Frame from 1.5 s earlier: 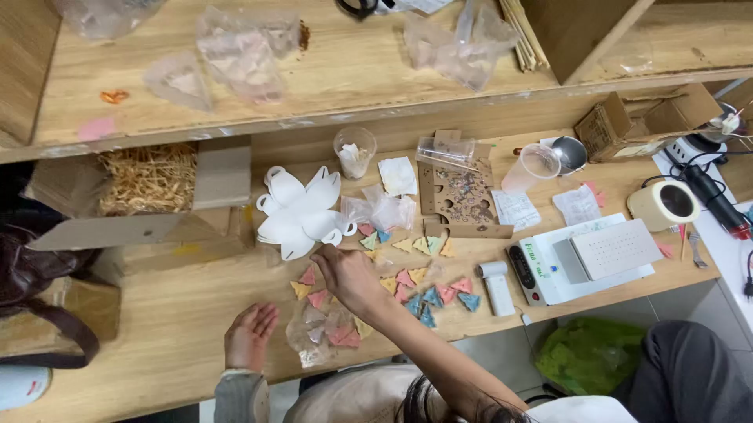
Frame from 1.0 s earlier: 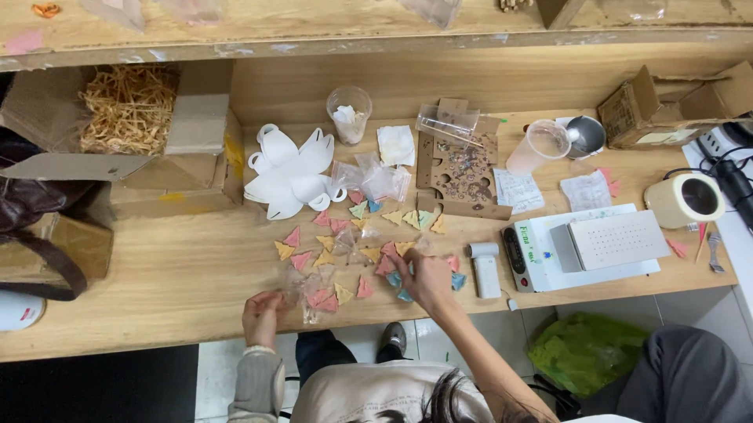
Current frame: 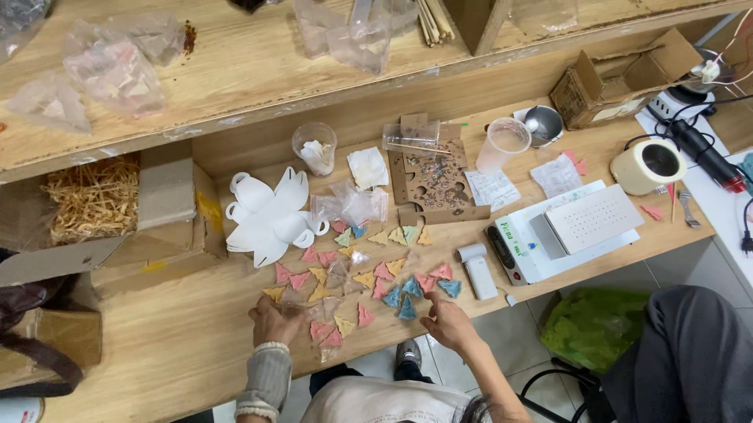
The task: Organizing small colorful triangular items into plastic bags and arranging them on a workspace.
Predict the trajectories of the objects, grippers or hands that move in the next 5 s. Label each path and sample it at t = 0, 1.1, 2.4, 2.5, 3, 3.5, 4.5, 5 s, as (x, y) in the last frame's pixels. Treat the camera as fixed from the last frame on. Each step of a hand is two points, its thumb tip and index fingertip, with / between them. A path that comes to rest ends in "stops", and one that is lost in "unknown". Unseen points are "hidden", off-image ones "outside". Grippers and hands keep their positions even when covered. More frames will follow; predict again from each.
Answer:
clear zip bag with red seal: hidden (348, 194) (340, 270) (341, 265) (339, 277) (376, 282) (357, 274) (320, 240)
clear zip bag with red seal: hidden hidden (411, 277) (406, 282) (366, 295) (407, 296) (394, 300) (385, 315)
clear zip bag with red seal: hidden hidden (412, 282) (409, 286) (368, 297) (410, 298) (397, 302) (397, 322)
left hand: (306, 310)/(264, 298) (337, 207)/(344, 188) (328, 286)/(340, 280) (331, 280)/(340, 278) (337, 229)/(325, 246) (354, 244)/(361, 259) (323, 240)/(335, 253) (302, 240)/(303, 266)
right hand: (424, 322)/(427, 296) (446, 313)/(446, 297) (409, 209)/(379, 244) (365, 236)/(360, 254) (332, 242)/(339, 245) (345, 266)/(360, 270) (359, 238)/(365, 236) (337, 291)/(335, 288)

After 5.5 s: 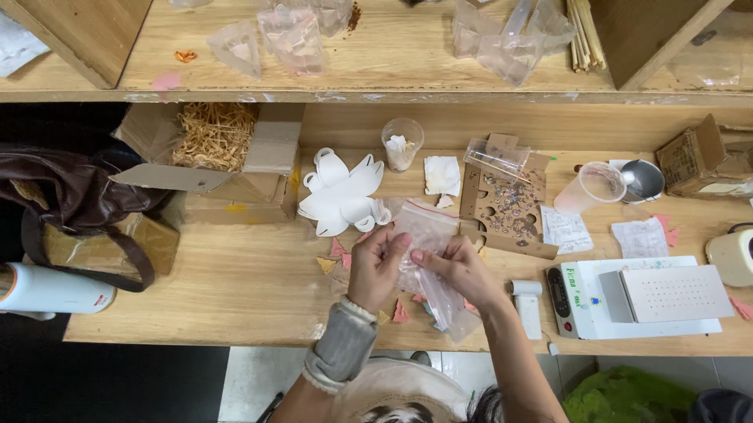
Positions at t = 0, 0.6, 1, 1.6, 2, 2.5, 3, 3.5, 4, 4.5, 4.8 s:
clear zip bag with red seal: (421, 237) (392, 264) (391, 266) hidden hidden hidden hidden hidden hidden hidden hidden
clear zip bag with red seal: (449, 305) (439, 287) (432, 287) (436, 258) (423, 255) (410, 259) (413, 264) (404, 258) (404, 227) (397, 276) (398, 274)
clear zip bag with red seal: (455, 310) (446, 291) (446, 294) (450, 288) (461, 269) (467, 308) (450, 308) (463, 307) (453, 307) (447, 300) (437, 303)
left hand: (406, 239)/(398, 255) (398, 231)/(403, 228) (401, 236)/(407, 233) (401, 231)/(393, 227) (397, 251)/(398, 259) (411, 242)/(416, 261) (407, 231)/(414, 252) (394, 222)/(397, 241) (394, 250)/(389, 248) (401, 249)/(404, 239) (399, 243)/(402, 239)
right hand: (416, 256)/(420, 271) (414, 238)/(414, 250) (409, 242)/(400, 241) (442, 209)/(439, 224) (485, 199)/(479, 193) (401, 269)/(396, 272) (415, 248)/(411, 258) (434, 240)/(445, 251) (410, 255)/(405, 254) (418, 239)/(417, 248) (415, 240)/(413, 248)

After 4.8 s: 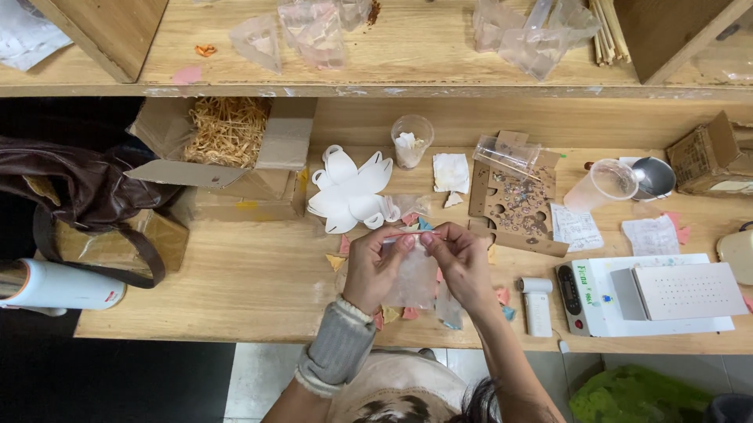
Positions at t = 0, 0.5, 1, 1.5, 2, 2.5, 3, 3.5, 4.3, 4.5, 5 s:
clear zip bag with red seal: (412, 271) (361, 258) (358, 214) (356, 176) stops
clear zip bag with red seal: (449, 301) (483, 280) (481, 270) (448, 282) (448, 255) (439, 243) (441, 253) (457, 269) (484, 275) (493, 269) (494, 345)
left hand: (412, 241)/(414, 236) (356, 222)/(362, 230) (414, 224)/(371, 185) (456, 255)/(444, 251) (454, 237)/(439, 250) (440, 251)/(428, 253) (435, 267)/(428, 252) (445, 290)/(440, 273) (472, 282)/(470, 284) (480, 277)/(479, 284) (501, 315)/(503, 309)
right hand: (426, 237)/(424, 246) (519, 213)/(485, 217) (518, 229)/(499, 209) (487, 248)/(478, 255) (460, 246)/(456, 253) (459, 249)/(461, 249) (487, 227)/(474, 217) (467, 234)/(458, 236) (513, 239)/(500, 242) (496, 272)/(483, 278) (510, 299)/(504, 307)

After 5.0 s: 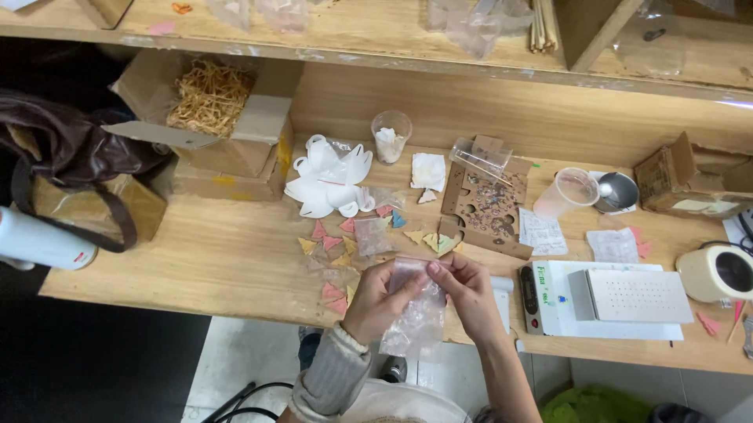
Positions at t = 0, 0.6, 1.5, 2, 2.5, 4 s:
clear zip bag with red seal: (372, 236) (372, 236) (365, 233) (398, 265) (437, 295) (372, 155)
clear zip bag with red seal: (334, 163) (334, 163) (334, 163) (334, 163) (333, 161) (365, 146)
clear zip bag with red seal: (414, 308) (411, 323) (431, 313) (403, 271) (437, 299) (375, 160)
left hand: (421, 278)/(427, 276) (407, 278)/(414, 280) (368, 248)/(360, 248) (390, 270)/(391, 270) (341, 189)/(340, 183) (357, 139)/(356, 104)
right hand: (433, 266)/(429, 275) (427, 280)/(424, 293) (455, 287)/(450, 290) (411, 241)/(405, 241) (454, 270)/(454, 261) (402, 139)/(430, 99)

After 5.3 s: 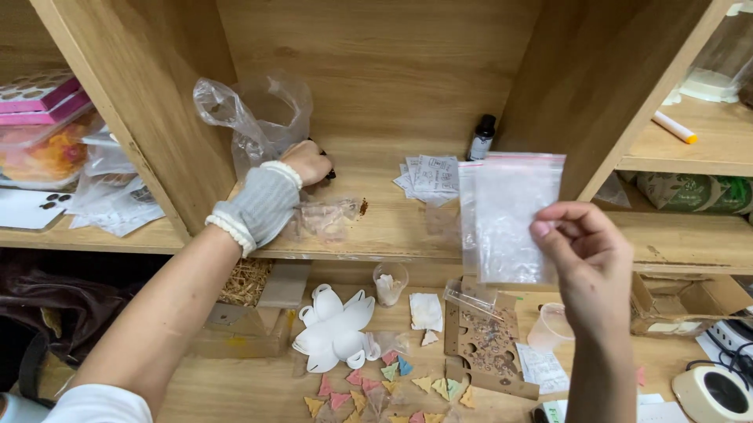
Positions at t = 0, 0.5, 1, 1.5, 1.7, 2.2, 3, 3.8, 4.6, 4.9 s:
clear zip bag with red seal: (513, 219) (536, 241) (563, 269) (489, 145) (443, 160) (439, 163) (434, 168) stops
clear zip bag with red seal: (513, 219) (537, 238) (565, 265) (490, 144) (442, 160) (439, 163) (434, 168) stops
clear zip bag with red seal: (506, 221) (531, 243) (558, 271) (489, 145) (443, 160) (439, 163) (434, 168) stops
black-framed glasses: (325, 168) (311, 161) stops
stack of white printed packets: (429, 179) (429, 179) (452, 165) (397, 88) (343, 132) (421, 189) (410, 296) (444, 370) (435, 378) (403, 377)
left hand: (327, 162)/(322, 180) (362, 185)/(360, 142) (422, 181)/(430, 173) (349, 131)/(359, 108) (307, 178)/(309, 163) (404, 230)/(408, 203) (381, 306)/(381, 273) (419, 360)/(395, 374) (418, 370)/(419, 339) (403, 348)/(395, 349)
right hand: (537, 231)/(539, 219) (555, 251)/(561, 237) (587, 273)/(591, 254) (515, 144)/(520, 128) (469, 153)/(464, 135) (438, 220)/(433, 203) (442, 297)/(444, 277) (475, 351)/(484, 337) (464, 371)/(456, 357) (503, 366)/(495, 356)

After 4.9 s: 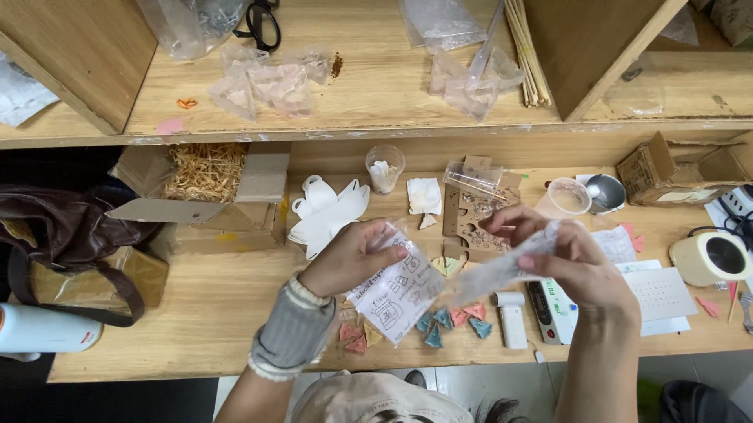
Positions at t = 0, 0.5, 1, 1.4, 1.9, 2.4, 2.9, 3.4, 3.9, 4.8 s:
stack of white printed packets: (406, 284) (424, 261) (469, 250) (492, 247) (535, 274) (547, 312) (489, 319) (465, 321) (483, 319) (537, 288)
white printed packet in clear sleeve: hidden hidden hidden outside outside (551, 308) (494, 318) (470, 320) (488, 318) (543, 287)
white printed packet: (544, 242) (544, 242) (544, 242) (544, 242) (544, 242) (544, 242) (544, 242) (543, 237) (513, 228) (540, 286)
brown cardboard sheet with holes: (482, 215) (482, 215) (482, 215) (482, 215) (482, 215) (482, 215) (482, 215) (482, 215) (479, 220) (553, 212)
left hand: (405, 247)/(396, 248) (405, 207)/(414, 187) (470, 246)/(479, 244) (476, 232)/(481, 222) (516, 267)/(516, 257) (519, 302)/(518, 291) (485, 312)/(482, 301) (460, 314)/(457, 305) (479, 308)/(474, 298) (525, 284)/(521, 277)
right hand: (522, 266)/(512, 255) (447, 256)/(446, 252) (491, 239)/(522, 209) (719, 45)/(708, 32) outside (583, 371)/(580, 349) (531, 248)/(526, 241) (513, 246)/(520, 249) (517, 242)/(513, 236) (580, 281)/(579, 256)

